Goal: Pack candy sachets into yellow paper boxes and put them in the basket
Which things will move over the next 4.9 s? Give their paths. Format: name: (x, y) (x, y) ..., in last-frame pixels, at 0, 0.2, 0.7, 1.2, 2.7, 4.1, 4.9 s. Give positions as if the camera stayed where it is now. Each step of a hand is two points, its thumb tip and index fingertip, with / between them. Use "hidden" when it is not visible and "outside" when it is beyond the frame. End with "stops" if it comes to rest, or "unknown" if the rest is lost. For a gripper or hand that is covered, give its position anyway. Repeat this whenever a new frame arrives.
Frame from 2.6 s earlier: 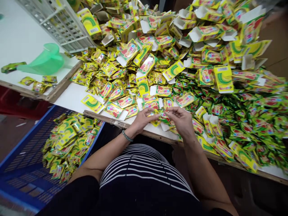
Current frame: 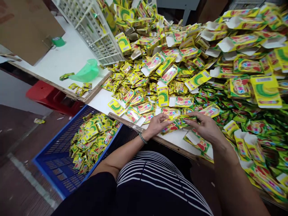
bunch of yellow and green candy sachets: (184, 121) (184, 118) (178, 120) (173, 119) hidden hidden hidden
left hand: (175, 122)/(169, 120) (173, 122)/(168, 120) (174, 125)/(170, 122) (173, 128)/(174, 123) (171, 125)/(168, 123) (171, 127)/(167, 120) (165, 120)/(165, 118)
right hand: (184, 119)/(184, 116) (185, 116)/(186, 113) (176, 119)/(174, 118) (176, 121)/(171, 122) (173, 124)/(173, 123) (172, 119)/(169, 121) (173, 122)/(170, 117)

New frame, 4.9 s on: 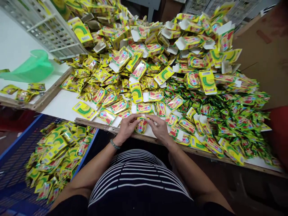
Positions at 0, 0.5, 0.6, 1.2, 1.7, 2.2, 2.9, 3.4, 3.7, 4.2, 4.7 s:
yellow paper candy box: (161, 109) (158, 109) (152, 114) (141, 125) (139, 117) (143, 125) (139, 122) (136, 124) (136, 127) (138, 130) (138, 128)
yellow candy sachets: hidden hidden hidden (151, 82) (159, 106) (156, 116) hidden hidden hidden hidden hidden
green candy sachet: hidden hidden hidden hidden hidden hidden hidden (163, 102) (147, 115) (144, 121) (146, 116)
left hand: (140, 119)/(141, 116) (107, 116)/(102, 108) (128, 118)/(124, 107) (138, 120)/(138, 115) (135, 114)/(134, 110) (147, 122)/(145, 120) (144, 122)/(143, 117) (141, 119)/(139, 114) (143, 122)/(142, 118) (147, 128)/(147, 120) (145, 124)/(144, 117)
right hand: (148, 119)/(145, 115) (156, 113)/(160, 104) (152, 118)/(152, 108) (152, 89)/(147, 83) (162, 103)/(161, 104) (157, 114)/(156, 114) (157, 99)/(157, 101) (159, 101)/(162, 103) (146, 114)/(147, 112) (146, 118)/(145, 117) (145, 120)/(148, 115)

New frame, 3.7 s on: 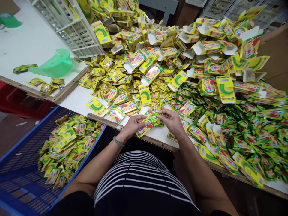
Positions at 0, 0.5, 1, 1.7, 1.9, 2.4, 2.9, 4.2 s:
yellow paper candy box: (145, 127) (147, 130) (147, 129) (147, 132) (147, 128) (146, 122) (146, 128) (136, 130)
green candy sachet: (156, 117) (154, 122) (156, 118) hidden hidden hidden hidden hidden
left hand: (152, 124)/(151, 119) (156, 130)/(156, 122) (154, 126)/(153, 119) (154, 128)/(154, 120) (154, 123)/(153, 117) (151, 119)/(146, 110) (150, 121)/(145, 114) (139, 122)/(137, 116)
right hand: (156, 115)/(157, 114) (155, 120)/(155, 119) (155, 121)/(158, 117) (154, 124)/(155, 121) (155, 120)/(155, 112) (154, 121)/(155, 116) (154, 121)/(151, 118) (144, 126)/(140, 123)

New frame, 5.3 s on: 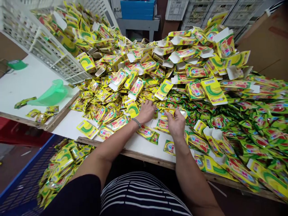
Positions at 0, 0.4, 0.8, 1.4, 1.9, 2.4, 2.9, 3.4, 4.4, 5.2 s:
yellow paper candy box: (146, 133) (146, 133) (146, 133) (151, 127) (151, 117) (148, 126) (149, 129) (145, 129) stops
bunch of yellow candy sachets: (167, 113) (164, 115) (155, 119) (166, 113) (161, 116) (158, 115) (156, 117) (154, 117) (151, 118) hidden
left hand: (154, 111)/(155, 110) (151, 110)/(147, 105) (152, 124)/(147, 117) (146, 130)/(152, 124) (146, 116)/(148, 110) (153, 126)/(150, 119) (155, 128)/(152, 125) (152, 127)/(152, 123) (153, 128)/(153, 121) (153, 129)/(150, 127)
right hand: (166, 111)/(168, 114) (164, 112)/(164, 113) (155, 116)/(156, 115) (167, 111)/(168, 112) (160, 113)/(161, 111) (160, 112)/(161, 111) (155, 117)/(155, 117) (152, 120)/(153, 115) (152, 118)/(154, 120) (150, 121)/(150, 124)

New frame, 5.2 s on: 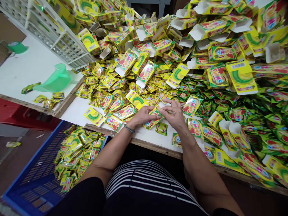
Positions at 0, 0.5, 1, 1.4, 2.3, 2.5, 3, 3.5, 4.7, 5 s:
yellow paper candy box: (153, 119) (154, 112) (155, 113) (153, 114) (151, 114) (149, 114) hidden hidden hidden hidden
green candy sachet: (162, 129) (162, 129) (162, 129) (162, 129) (162, 129) (162, 129) (159, 126) (169, 108) (167, 105) (161, 110)
yellow candy sachets: hidden hidden hidden hidden hidden hidden hidden (154, 99) (153, 107) (154, 113)
left hand: (162, 119)/(159, 117) (159, 108)/(153, 99) (161, 111)/(156, 104) (159, 108)/(153, 103) (156, 106)/(153, 102) (155, 106)/(152, 101) (100, 114)/(95, 113) (154, 100)/(153, 97) (154, 105)/(148, 105) (156, 109)/(152, 108)
right hand: (159, 110)/(159, 113) (158, 107)/(159, 103) (160, 106)/(161, 104) (158, 107)/(157, 104) (158, 109)/(154, 103) (155, 112)/(151, 104) (158, 126)/(160, 125) (166, 105)/(167, 106) (166, 104)/(166, 102) (156, 111)/(159, 107)

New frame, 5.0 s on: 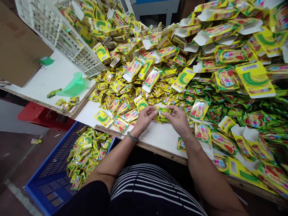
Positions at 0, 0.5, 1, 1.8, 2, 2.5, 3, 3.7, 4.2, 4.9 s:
yellow paper candy box: (141, 103) (143, 107) (148, 109) (159, 117) (161, 119) (157, 116) (157, 118) (155, 112) (156, 116) (157, 119)
green candy sachet: (165, 113) (169, 110) (171, 109) (172, 110) (171, 112) (167, 108) (167, 110) hidden hidden hidden
yellow candy sachets: (159, 115) (162, 113) (163, 112) (166, 113) hidden hidden hidden hidden hidden hidden
left hand: (160, 112)/(157, 110) (149, 103)/(140, 100) (149, 112)/(144, 101) (164, 114)/(161, 111) (165, 116)/(162, 113) (163, 115)/(160, 108) (161, 115)/(160, 109) (157, 107)/(153, 101) (160, 111)/(155, 105) (162, 112)/(158, 107)
right hand: (161, 113)/(164, 110) (167, 108)/(168, 108) (166, 108)/(171, 104) (169, 110)/(168, 106) (169, 108)/(170, 103) (167, 108)/(169, 107) (165, 110)/(167, 111) (162, 109)/(163, 106) (164, 109)/(162, 110) (163, 112)/(163, 111)

